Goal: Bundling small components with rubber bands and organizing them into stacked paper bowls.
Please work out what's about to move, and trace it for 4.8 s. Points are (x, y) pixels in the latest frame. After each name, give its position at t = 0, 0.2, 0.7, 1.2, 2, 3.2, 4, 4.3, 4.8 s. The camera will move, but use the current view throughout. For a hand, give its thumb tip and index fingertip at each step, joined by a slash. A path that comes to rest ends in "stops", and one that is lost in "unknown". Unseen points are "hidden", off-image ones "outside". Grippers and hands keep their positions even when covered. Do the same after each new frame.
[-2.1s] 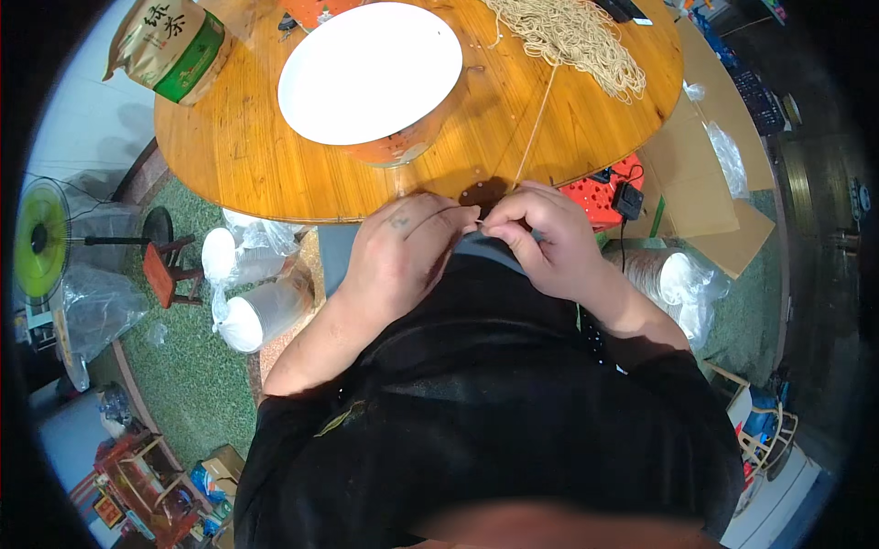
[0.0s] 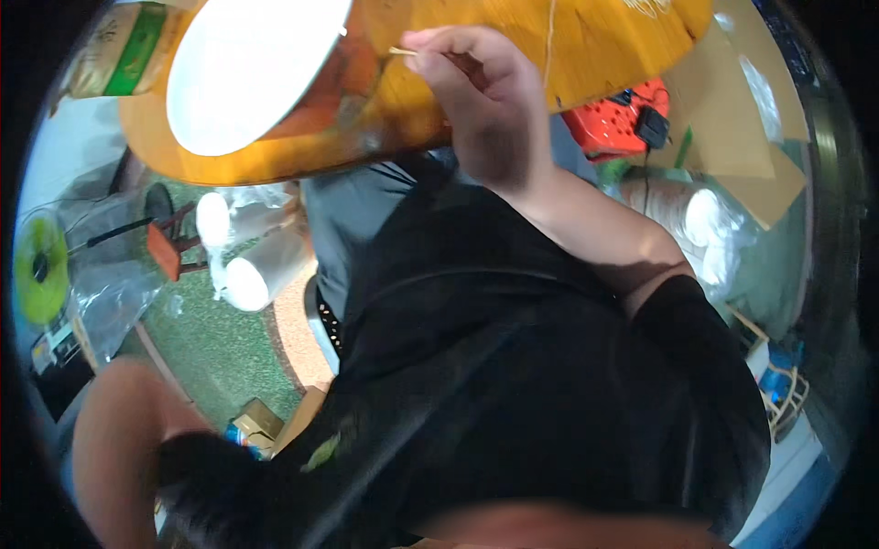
orange paper bowl with white interior: (275, 71) (275, 71) (275, 71) (275, 71) (309, 65) (288, 65) (299, 73) (307, 71) (319, 60)
length of beige string: (409, 52) (409, 47) (412, 47) (382, 33) (365, 32) (392, 50) outside (391, 28) (398, 21)
right hand: (412, 57)/(410, 53) (423, 52)/(414, 43) (422, 53)/(414, 47) (399, 39)/(397, 41) (379, 40)/(379, 35) (369, 61)/(370, 56) outside outside (409, 63)/(415, 46)

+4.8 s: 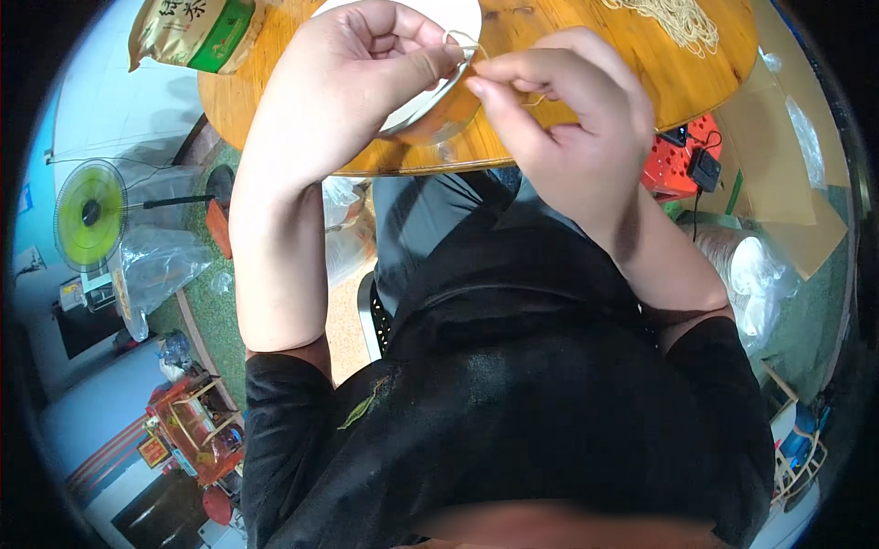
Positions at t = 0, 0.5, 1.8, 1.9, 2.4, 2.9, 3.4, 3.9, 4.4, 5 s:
orange paper bowl with white interior: (412, 71) (414, 71) (385, 69) (386, 68) (403, 67) (407, 64) (404, 62) (410, 64) (415, 61) (427, 56)
length of beige string: (475, 48) (460, 37) (473, 47) (473, 49) (456, 61) (459, 67) (465, 70) (464, 63) (487, 53) (484, 51)
left hand: (429, 55)/(436, 55) (479, 44)/(481, 39) (454, 62)/(459, 48) (452, 58)/(456, 46) (420, 50)/(421, 41) (413, 52)/(418, 51) (401, 47)/(403, 56) (447, 83)/(452, 85) (461, 46)/(473, 55) (450, 44)/(459, 45)
right hand: (484, 83)/(489, 70) (472, 50)/(488, 46) (502, 50)/(468, 56) (499, 49)/(467, 53) (468, 63)/(474, 54) (475, 83)/(474, 87) (510, 87)/(519, 83) (475, 35)/(468, 18) (522, 67)/(524, 37) (503, 70)/(504, 59)

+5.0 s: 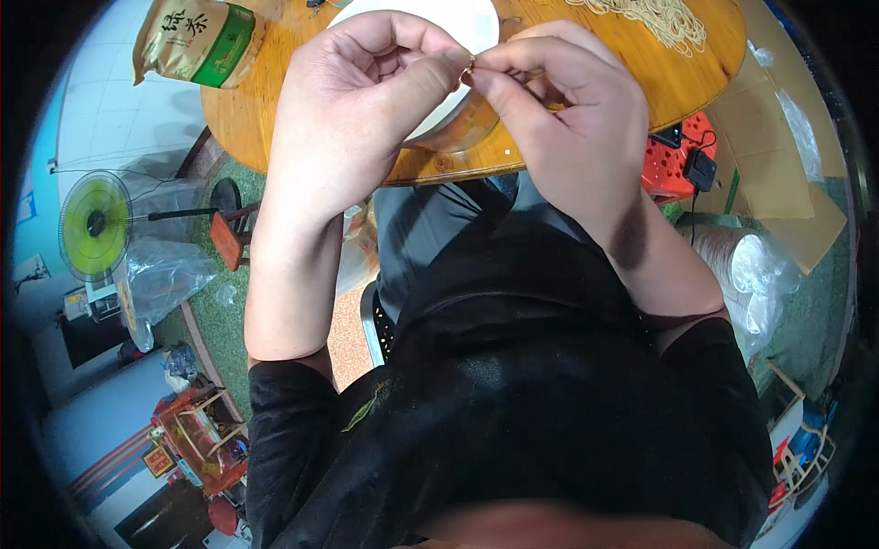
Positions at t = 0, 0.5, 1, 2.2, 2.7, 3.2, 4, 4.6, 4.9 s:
orange paper bowl with white interior: (416, 71) (423, 78) (430, 77) (418, 96) (411, 99) (410, 101) (405, 97) (428, 71) (424, 73)
length of beige string: (471, 63) (492, 64) (453, 30) (556, 89) (557, 88) (586, 132) (576, 154) (577, 178) (573, 113)
left hand: (438, 58)/(446, 59) (452, 55)/(454, 38) (429, 25)/(410, 0) (500, 115)/(517, 61) (503, 108)/(505, 76) (492, 105)/(495, 90) (461, 102)/(456, 88) (483, 177)/(483, 152) (455, 162)/(453, 146)
right hand: (490, 81)/(491, 70) (488, 105)/(496, 95) (477, 84)/(473, 83) (541, 115)/(517, 101) (521, 108)/(524, 97) (521, 116)/(520, 106) (522, 167)/(530, 158) (522, 190)/(544, 184) (550, 134)/(614, 82)

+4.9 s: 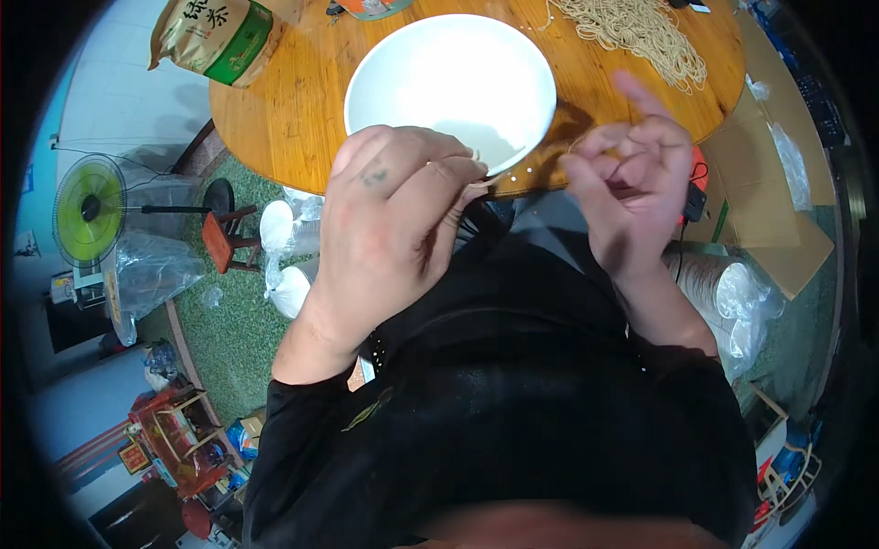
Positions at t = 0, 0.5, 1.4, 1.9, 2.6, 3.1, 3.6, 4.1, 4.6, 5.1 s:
orange paper bowl with white interior: (450, 99) (424, 94) (372, 70) (353, 77) (374, 78) (397, 89) (400, 91) (400, 85) stops
length of beige string: (584, 148) (468, 225) (636, 25) (471, 53) (437, 58) (440, 71) (442, 85) (480, 81) (519, 83) (467, 124)
left hand: (471, 186)/(472, 171) (416, 163)/(413, 155) (400, 120)/(377, 97) (415, 120)/(385, 91) (401, 115)/(385, 101) (405, 122)/(390, 99) (424, 123)/(399, 103) (424, 122)/(408, 82) (493, 143)/(474, 128) (467, 169)/(461, 174)
right hand: (559, 166)/(622, 122) (523, 262)/(495, 287) (696, 23)/outside (547, 50)/(507, 32) (453, 43)/(435, 45) (437, 68)/(426, 65) (436, 62)/(424, 58) (480, 52)/(454, 52) (513, 103)/(484, 79) (485, 175)/(479, 147)

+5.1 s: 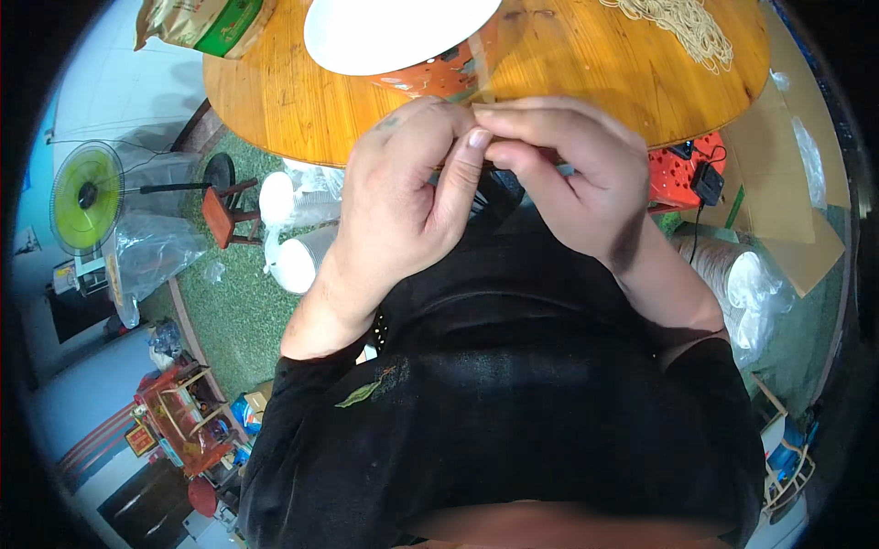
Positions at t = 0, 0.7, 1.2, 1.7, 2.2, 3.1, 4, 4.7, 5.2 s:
orange paper bowl with white interior: (407, 33) (406, 38) (403, 64) (413, 67) (430, 72) (433, 74) (428, 72) (416, 73) (416, 77)
length of beige string: (481, 82) (507, 41) (478, 85) (519, 45) (520, 60) (521, 56) (517, 55) (525, 66) (492, 44)
left hand: (480, 133)/(473, 139) (417, 84)/(409, 50) (433, 102)/(437, 71) (444, 96)/(453, 60) (444, 127)/(477, 74) (433, 75)/(445, 47) (454, 87)/(465, 78) (470, 77)/(468, 72) (463, 57)/(459, 48)
right hand: (501, 141)/(495, 107) (620, 23)/(592, 22) (482, 102)/(490, 102) (481, 102)/(495, 102) (504, 116)/(505, 116) (494, 101)/(495, 101) (481, 98)/(487, 100) (556, 46)/(576, 40) (514, 21)/(550, 22)

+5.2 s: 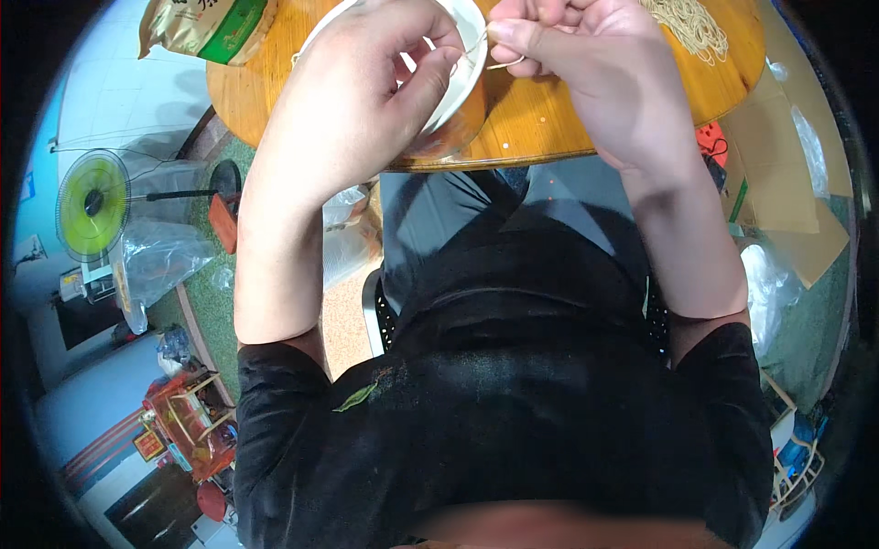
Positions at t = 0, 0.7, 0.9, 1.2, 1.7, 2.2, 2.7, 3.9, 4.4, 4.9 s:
orange paper bowl with white interior: (412, 75) (407, 74) (402, 75) (406, 75) (414, 77) (431, 73) (422, 73) (425, 104) (438, 112) (449, 112)
length of beige string: (483, 41) (475, 56) (470, 55) (473, 52) (451, 39) (493, 44) (492, 51) (500, 72) (520, 105) (517, 76)
left hand: (456, 55)/(452, 47) (454, 58)/(444, 57) (462, 53)/(453, 47) (454, 53)/(445, 44) (449, 53)/(434, 27) (512, 68)/(497, 44) (461, 69)/(468, 43) (469, 68)/(474, 68) (473, 74)/(467, 70) (491, 40)/(510, 6)
right hand: (504, 19)/(538, 18) (488, 59)/(497, 48) (485, 58)/(492, 47) (490, 53)/(485, 40) (479, 49)/(486, 37) (499, 43)/(504, 34) (493, 65)/(499, 24) (518, 80)/(517, 72) (559, 121)/(549, 103) (526, 59)/(510, 50)

